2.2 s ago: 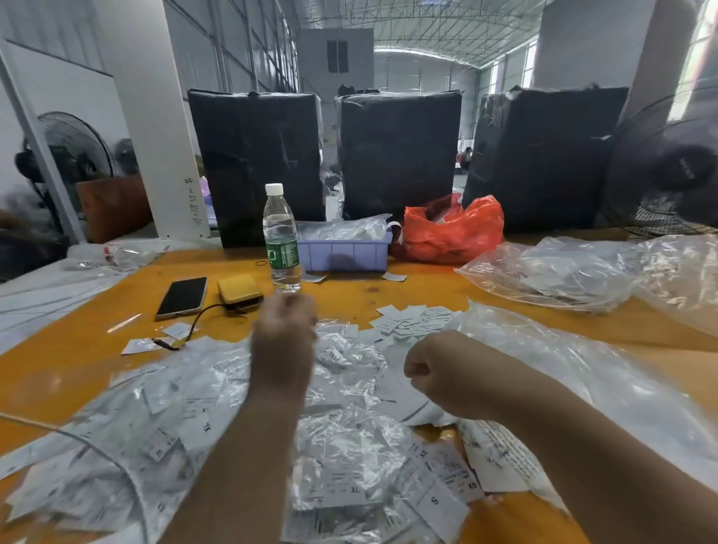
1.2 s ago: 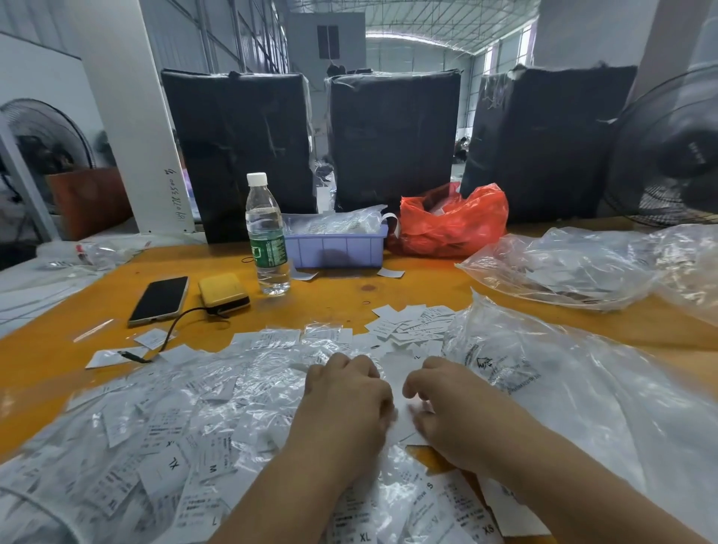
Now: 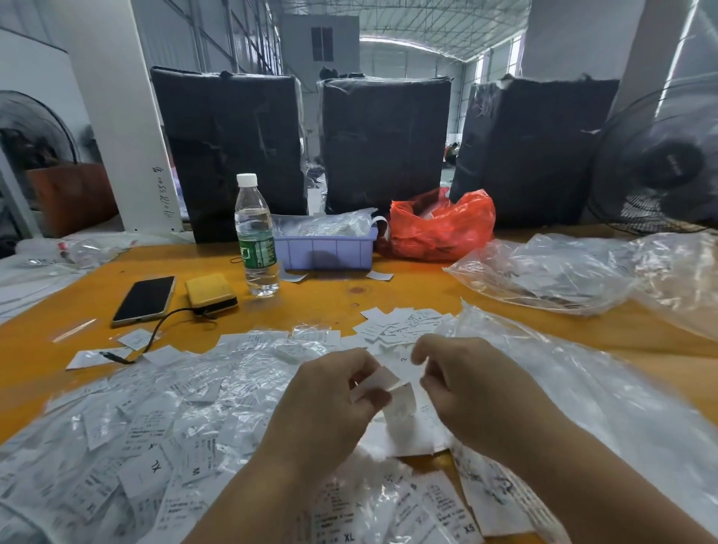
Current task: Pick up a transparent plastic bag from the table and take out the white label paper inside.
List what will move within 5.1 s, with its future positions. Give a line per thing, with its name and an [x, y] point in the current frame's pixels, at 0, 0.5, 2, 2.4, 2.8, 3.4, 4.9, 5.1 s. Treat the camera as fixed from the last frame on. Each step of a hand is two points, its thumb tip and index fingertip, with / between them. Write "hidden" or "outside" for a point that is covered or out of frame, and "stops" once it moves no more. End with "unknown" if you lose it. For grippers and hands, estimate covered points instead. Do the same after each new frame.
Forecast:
white XL size label: [377, 384] hidden [317, 417] [321, 393] [315, 382] [326, 386] [378, 357] [366, 361]
small clear plastic bag: hidden hidden [348, 386] [348, 376] [342, 370] [334, 366] [321, 363] [322, 370]
left hand: [389, 390]/[386, 387] [414, 402]/[408, 418] [297, 379]/[325, 383] [293, 364]/[327, 360] [308, 397]/[329, 345] [316, 390]/[323, 335] [327, 362]/[319, 351] [331, 369]/[330, 354]
right hand: [422, 363]/[403, 349] [499, 389]/[475, 395] [346, 384]/[338, 335] [341, 390]/[349, 338] [343, 404]/[358, 342] [334, 434]/[341, 365] [370, 382]/[369, 371] [362, 383]/[359, 372]

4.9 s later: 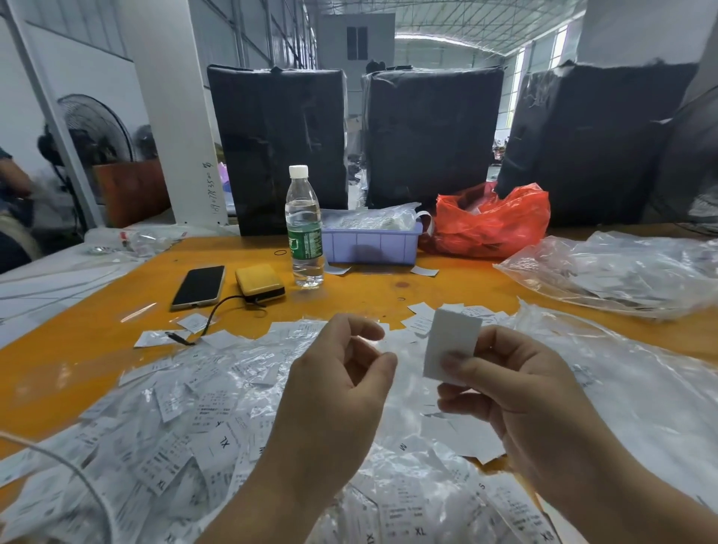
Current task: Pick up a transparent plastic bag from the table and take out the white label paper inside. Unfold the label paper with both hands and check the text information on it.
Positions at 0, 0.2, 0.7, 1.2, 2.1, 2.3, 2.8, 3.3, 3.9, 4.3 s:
white XL size label: [452, 347] [442, 350] [435, 363] [440, 349] [455, 349] [439, 371] [445, 362] [445, 365] [453, 359] [452, 351]
small clear plastic bag: [390, 350] [391, 357] [399, 362] [403, 377] [423, 397] [420, 392] [414, 384] [397, 367] [400, 391] [415, 398]
left hand: [396, 350]/[390, 338] [400, 358]/[400, 342] [422, 371]/[420, 350] [401, 363]/[408, 365] [425, 377]/[435, 390] [429, 377]/[429, 393] [436, 369]/[429, 381] [395, 351]/[406, 360] [394, 380]/[410, 391] [432, 393]/[417, 402]
right hand: [445, 372]/[441, 361] [440, 372]/[431, 362] [432, 393]/[440, 381] [428, 362]/[438, 359] [454, 365]/[456, 320] [438, 382]/[425, 369] [435, 370]/[439, 373] [440, 371]/[441, 373] [458, 370]/[457, 367] [445, 362]/[452, 356]

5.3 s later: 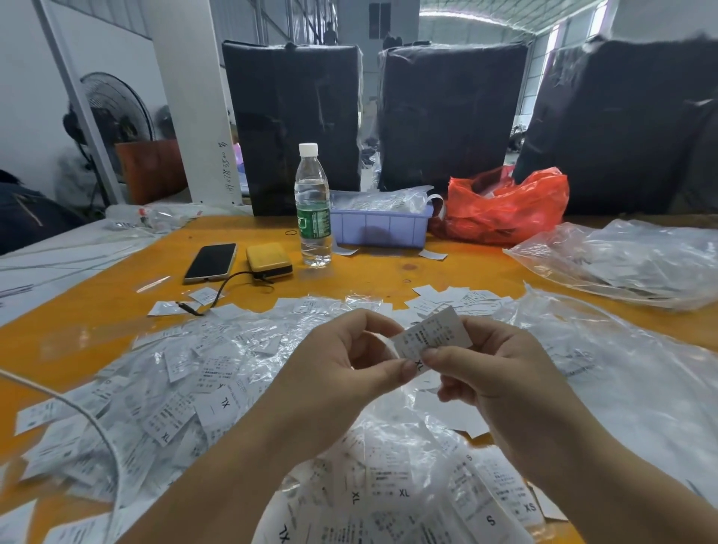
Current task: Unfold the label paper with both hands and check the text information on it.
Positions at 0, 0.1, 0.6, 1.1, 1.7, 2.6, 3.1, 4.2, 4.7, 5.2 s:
white XL size label: [432, 339] [430, 343] [423, 346] [429, 342] [447, 335] [437, 338] [443, 340] [454, 333] [431, 356] [445, 339]
small clear plastic bag: [398, 357] [395, 355] [388, 347] [391, 355] [393, 353] [385, 343] [380, 337] [388, 336] [387, 335] [383, 332]
left hand: [427, 367]/[415, 339] [419, 359]/[406, 333] [398, 338]/[394, 343] [419, 382]/[413, 354] [399, 347]/[400, 355] [394, 337]/[395, 339] [403, 337]/[400, 333] [393, 324]/[399, 341] [393, 328]/[398, 340] [402, 344]/[401, 321]
right hand: [419, 359]/[406, 343] [418, 361]/[403, 345] [418, 376]/[399, 356] [411, 361]/[408, 351] [425, 341]/[426, 344] [419, 360]/[406, 351] [420, 353]/[409, 352] [434, 344]/[433, 354] [409, 365]/[416, 377] [425, 351]/[418, 358]

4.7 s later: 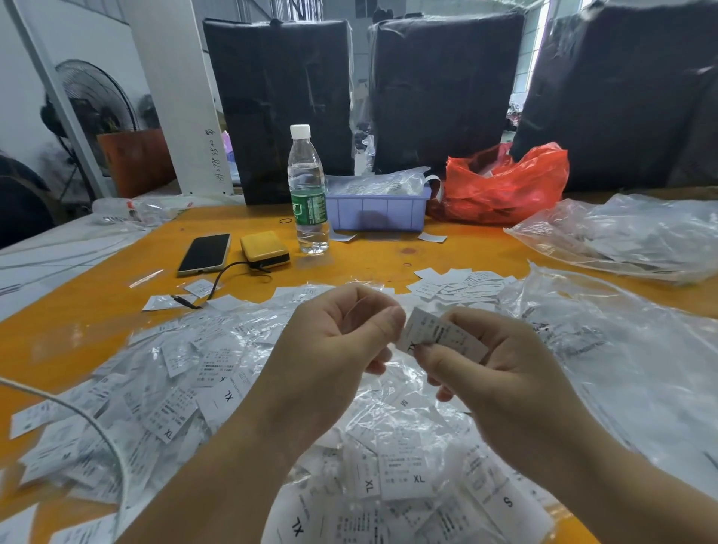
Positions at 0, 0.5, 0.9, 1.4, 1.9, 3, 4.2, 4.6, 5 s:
white XL size label: [442, 339] [456, 321] [464, 312] [454, 319] [458, 315] [443, 336] [439, 333] [438, 322] [421, 324]
small clear plastic bag: [395, 320] [390, 317] [386, 312] [387, 313] [384, 316] [392, 322] [403, 333] [414, 324] [418, 324]
left hand: [401, 312]/[407, 324] [410, 328]/[408, 305] [411, 326]/[408, 300] [412, 330]/[406, 297] [409, 330]/[402, 299] [422, 332]/[414, 306] [423, 357]/[417, 326] [413, 325]/[418, 335] [406, 323]/[412, 324]
right hand: [420, 350]/[426, 362] [436, 334]/[428, 342] [445, 325]/[432, 324] [433, 334]/[422, 337] [437, 334]/[428, 343] [403, 368]/[415, 371] [419, 349]/[418, 355] [429, 339]/[424, 349] [417, 341]/[414, 342]

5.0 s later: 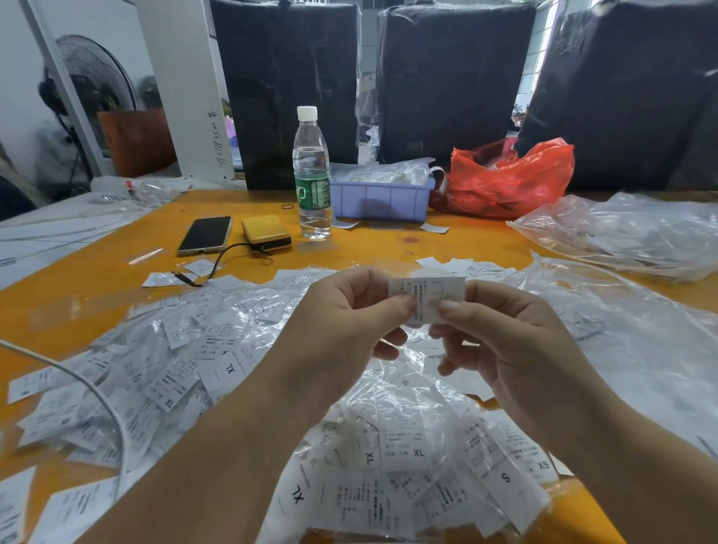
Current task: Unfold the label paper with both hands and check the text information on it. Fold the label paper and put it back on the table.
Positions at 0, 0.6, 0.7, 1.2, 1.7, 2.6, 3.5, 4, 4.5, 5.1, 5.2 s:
white XL size label: [427, 301] [402, 305] [386, 312] hidden hidden hidden hidden hidden hidden hidden hidden
small clear plastic bag: [424, 301] [408, 304] [397, 309] hidden hidden hidden hidden hidden hidden hidden hidden
white S size label: hidden hidden hidden hidden [418, 323] [396, 328] [418, 327] [423, 344] [447, 362] stops
left hand: [412, 300]/[418, 301] [409, 298]/[406, 299] [394, 302]/[390, 290] [385, 336]/[392, 299] [420, 310]/[423, 317] [391, 293]/[403, 285] [379, 293]/[400, 298] [435, 346]/[431, 335] [458, 363]/[444, 359] [458, 353]/[461, 356] [455, 353]/[462, 355]
right hand: [424, 316]/[420, 318] [416, 322]/[430, 335] [428, 328]/[431, 331] [472, 359]/[449, 344] [415, 324]/[413, 329] [405, 353]/[398, 345] [444, 305]/[434, 296] [517, 331]/[478, 325] [571, 363]/[523, 346] [551, 375]/[531, 345] [554, 375]/[528, 340]

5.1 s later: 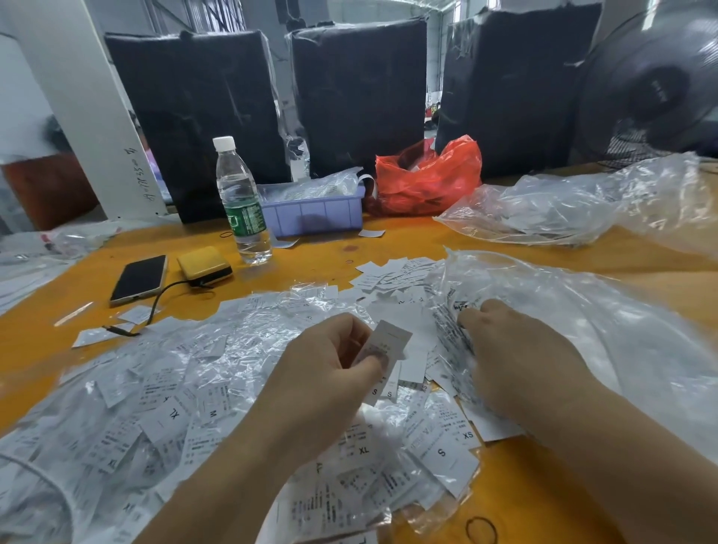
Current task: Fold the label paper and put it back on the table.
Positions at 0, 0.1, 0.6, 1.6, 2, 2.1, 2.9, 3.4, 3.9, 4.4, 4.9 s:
white S size label: [380, 359] [380, 359] [347, 329] [319, 329] [305, 323] [308, 327] [344, 331] [360, 355] [372, 364] [382, 380] [381, 306]
small clear plastic bag: hidden hidden [390, 329] [339, 327] [339, 331] [327, 310] [351, 325] [359, 347] [370, 354] [379, 373] [379, 309]
left hand: [386, 351]/[387, 354] [384, 351]/[387, 352] [349, 314]/[338, 272] [344, 292]/[347, 313] [350, 311]/[339, 317] [346, 301]/[336, 311] [355, 340]/[355, 282] [357, 323]/[355, 321] [348, 330]/[344, 317] [375, 351]/[371, 342] [339, 321]/[337, 335]
right hand: [473, 353]/[455, 329] [476, 351]/[452, 325] [424, 332]/[395, 315] [357, 318]/[348, 290] [344, 332]/[344, 348] [346, 332]/[349, 347] [350, 343]/[356, 328] [357, 340]/[355, 337] [357, 337]/[369, 351] [340, 360]/[374, 361] [372, 323]/[375, 273]

